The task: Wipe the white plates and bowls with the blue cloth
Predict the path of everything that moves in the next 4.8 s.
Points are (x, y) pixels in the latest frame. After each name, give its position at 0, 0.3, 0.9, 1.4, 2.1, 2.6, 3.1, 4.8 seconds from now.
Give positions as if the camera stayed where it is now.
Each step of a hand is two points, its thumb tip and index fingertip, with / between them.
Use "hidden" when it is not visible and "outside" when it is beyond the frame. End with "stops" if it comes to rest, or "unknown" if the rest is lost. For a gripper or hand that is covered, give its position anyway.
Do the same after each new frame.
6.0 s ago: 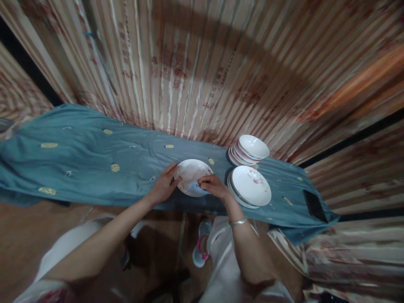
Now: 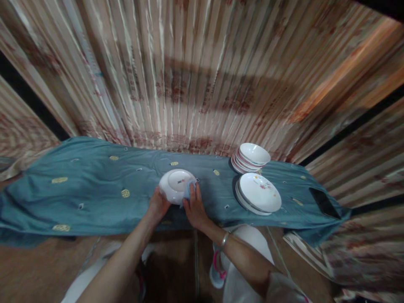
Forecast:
light blue cloth: (187, 192) (183, 197) (166, 193) (161, 187) (162, 179) (176, 180) (189, 179) (180, 200)
right hand: (184, 200)/(190, 184) (181, 209)/(183, 190) (171, 207)/(162, 198) (161, 197)/(156, 192) (162, 178)/(163, 179) (175, 171)/(175, 171) (191, 172)/(189, 174) (183, 210)/(182, 194)

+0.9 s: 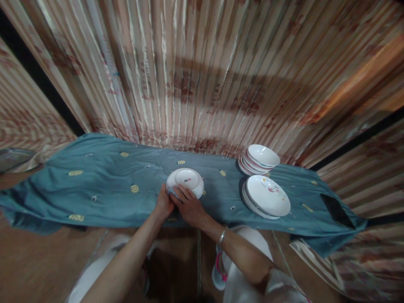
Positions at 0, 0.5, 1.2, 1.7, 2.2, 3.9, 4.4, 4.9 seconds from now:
light blue cloth: (172, 190) (167, 184) (169, 176) (182, 179) (194, 178) (186, 198) (178, 194) (176, 189)
right hand: (177, 205)/(169, 195) (168, 194)/(163, 189) (169, 176)/(169, 176) (182, 169)/(182, 169) (198, 171)/(195, 173) (189, 208)/(188, 192) (179, 199)/(178, 187) (177, 188)/(176, 178)

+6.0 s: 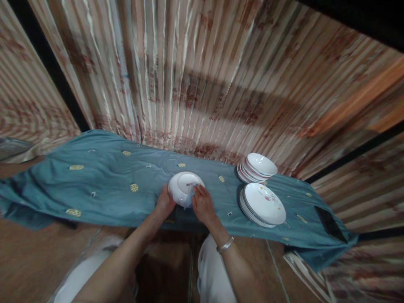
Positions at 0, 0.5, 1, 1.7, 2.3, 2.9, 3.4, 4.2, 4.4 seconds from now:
light blue cloth: (189, 198) (174, 191) (173, 188) (173, 184) (190, 180) (199, 186) (203, 192) (196, 202) (192, 205)
right hand: (194, 196)/(191, 186) (177, 205)/(170, 194) (169, 192)/(164, 190) (173, 177)/(173, 178) (192, 173)/(189, 175) (204, 184)/(202, 181) (205, 192)/(205, 185) (200, 204)/(203, 193) (198, 209)/(199, 194)

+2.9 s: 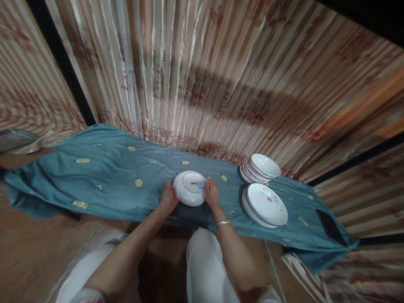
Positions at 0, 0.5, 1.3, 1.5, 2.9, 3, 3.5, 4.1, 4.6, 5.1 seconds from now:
light blue cloth: (202, 184) (205, 190) (199, 199) (195, 202) hidden hidden (183, 176) (198, 181) (199, 189) (199, 194)
right hand: (207, 183)/(205, 179) (208, 190)/(208, 183) (202, 202)/(206, 191) (201, 206)/(202, 192) (173, 186)/(170, 183) (173, 182)/(172, 180) (185, 171)/(185, 171) (203, 179)/(202, 175) (201, 192)/(206, 184) (199, 197)/(206, 186)

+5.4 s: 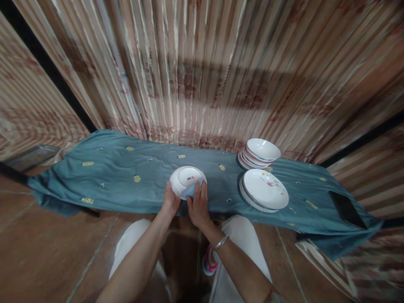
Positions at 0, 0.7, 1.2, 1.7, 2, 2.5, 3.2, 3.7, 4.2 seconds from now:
small white floral plate: (187, 183) (189, 181) (192, 181) (193, 181) (192, 181) (192, 181) (193, 182) stops
light blue cloth: (190, 190) (182, 192) (203, 182) (189, 192) (183, 194) (182, 183) (181, 168) (202, 166) (211, 176)
left hand: (169, 180)/(179, 174) (170, 182)/(179, 177) (178, 181)/(187, 177) (179, 181)/(190, 178) (178, 183)/(187, 180) (176, 183)/(184, 178) (176, 183)/(184, 179) (184, 185)/(184, 180) (184, 185)/(184, 181)
right hand: (189, 196)/(197, 181) (183, 201)/(180, 188) (199, 187)/(207, 177) (192, 200)/(193, 185) (186, 201)/(180, 190) (178, 192)/(171, 188) (185, 169)/(182, 170) (204, 167)/(202, 169) (212, 179)/(209, 177)

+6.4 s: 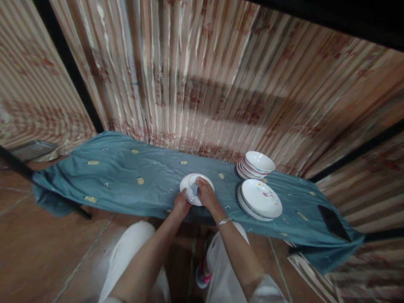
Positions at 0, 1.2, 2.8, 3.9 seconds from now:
small white floral plate: (197, 189) (207, 179) (205, 193) (207, 192)
light blue cloth: (194, 188) hidden (205, 182) (190, 195)
left hand: (188, 189)/(189, 187) (205, 194)/(207, 187) (195, 202)/(190, 188) (189, 198)/(190, 192)

